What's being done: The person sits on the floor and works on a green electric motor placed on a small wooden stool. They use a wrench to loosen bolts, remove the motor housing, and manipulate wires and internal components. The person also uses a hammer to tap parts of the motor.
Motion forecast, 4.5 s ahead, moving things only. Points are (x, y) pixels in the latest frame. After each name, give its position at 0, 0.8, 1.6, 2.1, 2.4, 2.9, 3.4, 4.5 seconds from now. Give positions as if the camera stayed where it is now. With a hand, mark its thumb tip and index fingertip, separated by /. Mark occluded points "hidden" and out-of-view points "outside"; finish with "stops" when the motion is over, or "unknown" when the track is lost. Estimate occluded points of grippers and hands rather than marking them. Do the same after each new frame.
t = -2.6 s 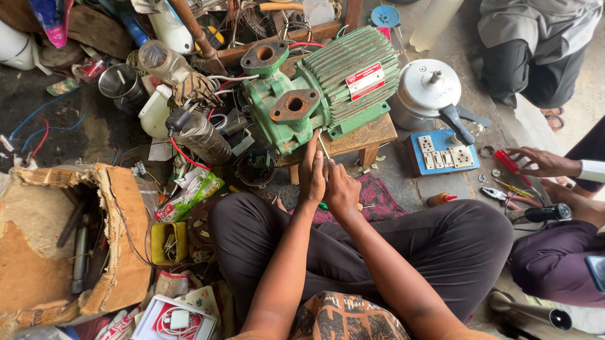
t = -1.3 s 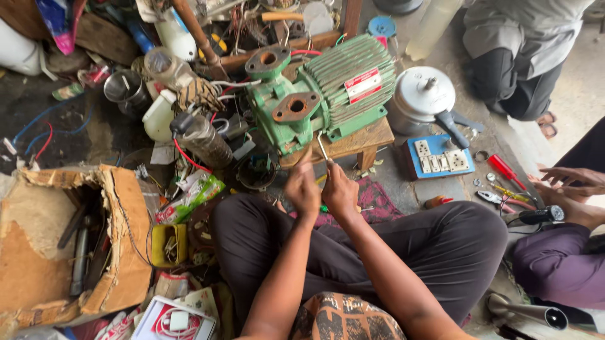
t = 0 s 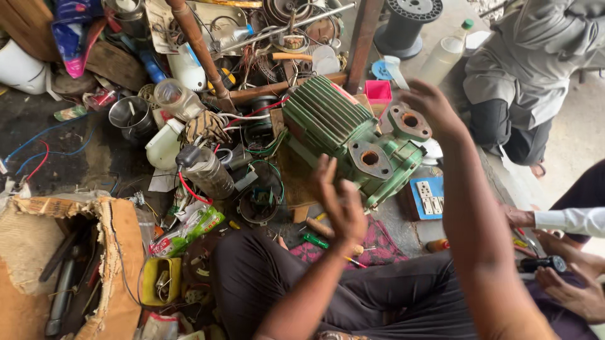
left hand: (346, 179)/(331, 157) (286, 110)/(290, 109) (353, 128)/(359, 117) (364, 172)/(371, 143) (362, 171)/(371, 140) (365, 169)/(370, 136) (360, 260)/(351, 250) (248, 280)/(245, 279)
right hand: (403, 94)/(396, 88) (433, 142)/(420, 140) (379, 168)/(372, 170) (377, 178)/(380, 163) (378, 191)/(381, 171) (383, 192)/(391, 178) (376, 254)/(371, 247) (343, 265)/(346, 260)

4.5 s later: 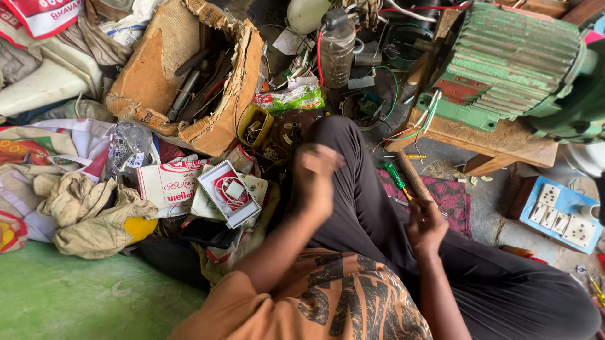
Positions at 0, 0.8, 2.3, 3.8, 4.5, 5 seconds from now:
thin black test lead with plug: hidden (370, 236) (409, 221) (413, 221) (392, 217) (390, 204)
left hand: (326, 163)/(323, 161) (322, 211)/(339, 229) (389, 202)/(398, 201) (385, 217)/(385, 214) (349, 174)/(350, 177) (362, 156)/(362, 161)
right hand: (413, 201)/(418, 199) (418, 212)/(354, 189) (542, 183)/(558, 179) (382, 231)/(389, 224) (441, 214)/(441, 203) (411, 191)/(413, 182)

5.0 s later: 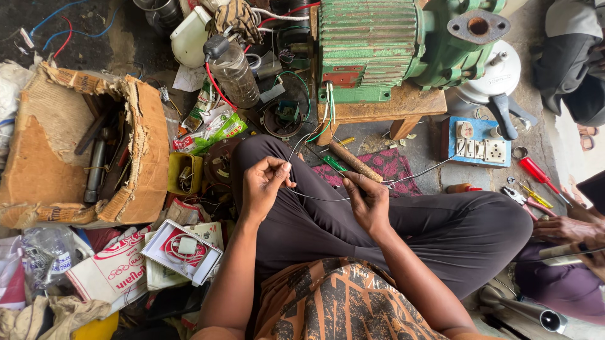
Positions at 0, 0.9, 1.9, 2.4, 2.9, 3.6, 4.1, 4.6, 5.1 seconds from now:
thin black test lead with plug: (331, 199) (333, 197) (332, 190) (336, 189) (337, 191) (340, 192) (354, 208) (356, 220) (366, 213)
left hand: (288, 165)/(291, 170) (286, 160)/(286, 165) (282, 149)/(278, 155) (276, 151)/(275, 157) (283, 153)/(280, 160) (285, 161)/(281, 168) (302, 185)/(300, 188) (318, 198)/(315, 204) (319, 195)/(321, 194)
right hand: (344, 180)/(344, 172) (350, 181)/(349, 176) (347, 176)/(345, 170) (377, 180)/(373, 166) (374, 191)/(367, 175) (384, 193)/(381, 177) (384, 199)/(381, 183) (394, 202)/(394, 187) (380, 207)/(378, 189)

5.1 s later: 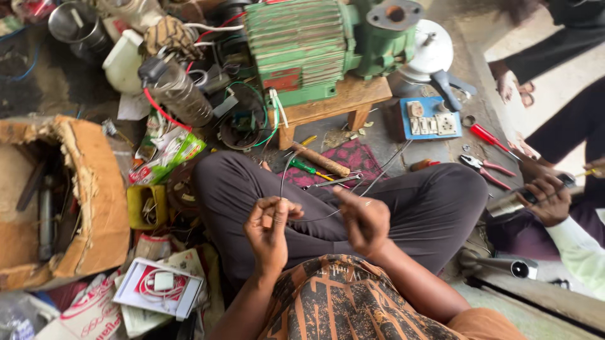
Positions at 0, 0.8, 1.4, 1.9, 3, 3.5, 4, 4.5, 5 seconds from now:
thin black test lead with plug: (331, 213) (335, 211) (331, 202) (321, 199) (324, 215) (300, 211) (300, 214) (291, 185) (299, 178)
left hand: (283, 203)/(285, 202) (294, 197)/(295, 198) (286, 192)/(288, 193) (305, 199)/(306, 198) (296, 211)/(298, 211) (246, 189)/(252, 192) (247, 190)/(252, 194) (243, 151)/(246, 152) (262, 133)/(263, 132)
right hand: (343, 204)/(338, 188) (442, 112)/(451, 118) (448, 84)/(452, 81) (309, 208)/(310, 199) (338, 193)/(336, 191) (302, 183)/(303, 181) (299, 184)/(298, 182) (300, 184)/(300, 182) (302, 181)/(303, 178)

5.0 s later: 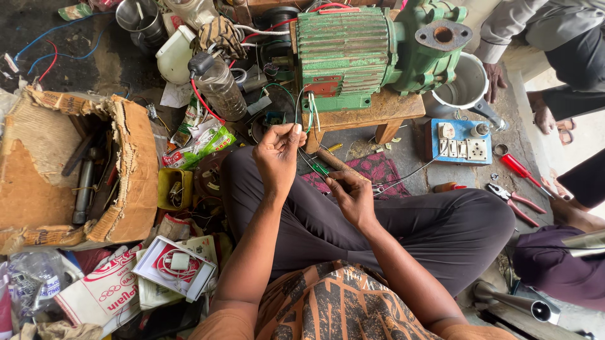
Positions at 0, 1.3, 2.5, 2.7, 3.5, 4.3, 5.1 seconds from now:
thin black test lead with plug: (326, 176) (327, 160) (331, 157) (331, 158) (329, 162) (330, 160) (325, 176)
left hand: (297, 128)/(298, 127) (265, 90)/(266, 95) (267, 88)/(268, 96) (269, 90)/(269, 97) (269, 92)/(268, 96) (269, 90)/(269, 96) (298, 127)/(295, 129)
right hand: (328, 180)/(328, 177) (330, 181)/(329, 177) (328, 180)/(329, 174) (328, 180)/(329, 174) (328, 181)/(328, 177) (306, 176)/(306, 170) (314, 182)/(315, 177)

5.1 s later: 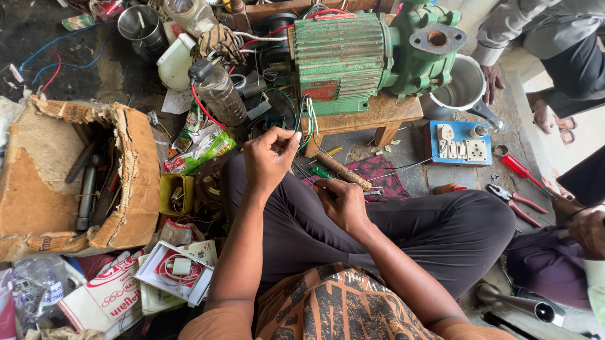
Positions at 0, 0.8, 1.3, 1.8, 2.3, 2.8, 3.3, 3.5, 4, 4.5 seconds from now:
silver ring wrench: (371, 192) (371, 192) (371, 192) (371, 192) (371, 192) (371, 192) (360, 188) (362, 182) (475, 98) (467, 82)
thin black test lead with plug: (326, 181) (330, 184) (369, 206) (379, 184) (371, 192) (317, 213) (310, 224) stops
left hand: (299, 134)/(295, 137) (293, 140)/(289, 141) (292, 185)/(296, 182) (342, 193)/(346, 188) (363, 217)/(359, 213) (213, 227)/(225, 232) (25, 277)/(3, 318) (125, 198)/(65, 231) (396, 44)/(405, 28) (381, 75)/(390, 56)
right hand: (315, 188)/(316, 184) (323, 199)/(323, 193) (396, 228)/(398, 227) (362, 203)/(365, 198) (437, 129)/(437, 122) (384, 168)/(376, 152) (345, 185)/(348, 185) (346, 186)/(344, 183) (402, 112)/(399, 104) (408, 87)/(397, 82)

